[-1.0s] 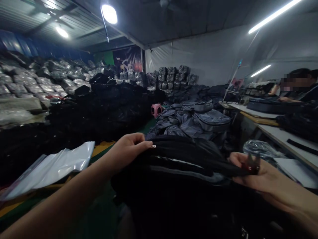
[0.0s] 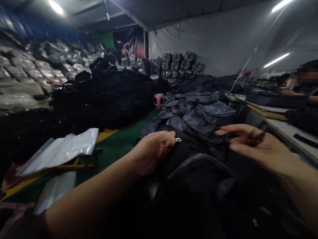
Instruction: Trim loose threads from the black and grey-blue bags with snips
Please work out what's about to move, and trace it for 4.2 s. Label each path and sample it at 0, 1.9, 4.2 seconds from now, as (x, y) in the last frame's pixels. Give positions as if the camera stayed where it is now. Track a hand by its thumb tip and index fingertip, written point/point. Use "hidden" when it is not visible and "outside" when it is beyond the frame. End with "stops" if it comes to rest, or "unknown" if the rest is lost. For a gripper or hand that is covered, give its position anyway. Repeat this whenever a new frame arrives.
black zippered bag: (186, 186) (156, 195) (186, 189)
small thread snips: (255, 138) (172, 176) (238, 119)
left hand: (174, 133)/(167, 144) outside (136, 152)/(127, 142)
right hand: (229, 145)/(221, 130) (177, 172)/(177, 170) (210, 128)/(212, 136)

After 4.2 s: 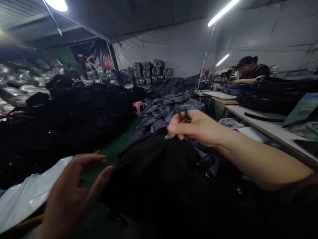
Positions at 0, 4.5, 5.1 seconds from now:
black zippered bag: (159, 183) (143, 181) (155, 189)
small thread snips: (185, 118) (191, 170) (179, 159)
right hand: (167, 129)/(174, 134) (183, 172)/(181, 169) (171, 169)/(176, 165)

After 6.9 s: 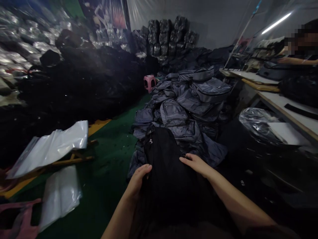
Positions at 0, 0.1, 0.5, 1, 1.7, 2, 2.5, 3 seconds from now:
black zippered bag: (168, 171) (167, 172) (169, 172) (168, 173) (160, 171) (157, 171) (154, 175) (146, 176)
small thread snips: (187, 157) (188, 158) (190, 160) (190, 161) (185, 153) (183, 157) (179, 165) (170, 179)
left hand: (153, 166)/(149, 174) (153, 168)/(149, 177) (155, 174)/(148, 184) unknown

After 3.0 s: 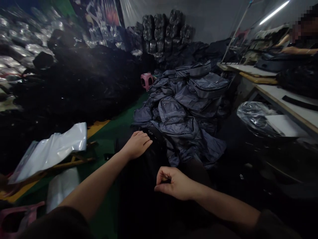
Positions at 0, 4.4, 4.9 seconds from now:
black zippered bag: (142, 176) (169, 164) (171, 166)
small thread snips: (166, 178) (197, 150) (201, 152)
left hand: (153, 143)/(151, 146) (149, 148)/(150, 148) (152, 151)/(152, 159)
right hand: (155, 191)/(160, 185) (192, 149)/(197, 161) (200, 148)/(205, 159)

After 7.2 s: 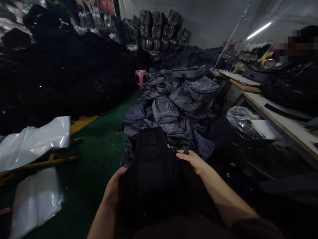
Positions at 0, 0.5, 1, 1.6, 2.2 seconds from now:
black zippered bag: (153, 169) (151, 168) (153, 169) (162, 172) (143, 174)
small thread snips: (186, 152) (185, 156) (183, 160) (187, 152) (171, 165)
left hand: (130, 170)/(128, 171) (137, 165)/(137, 166) (132, 162)/(129, 169) (142, 161)/(142, 161) (120, 153)/(121, 148)
right hand: (177, 155)/(181, 159) (177, 163)/(178, 164) (175, 161)/(179, 165) (179, 151)/(181, 156) (165, 171)/(167, 167)

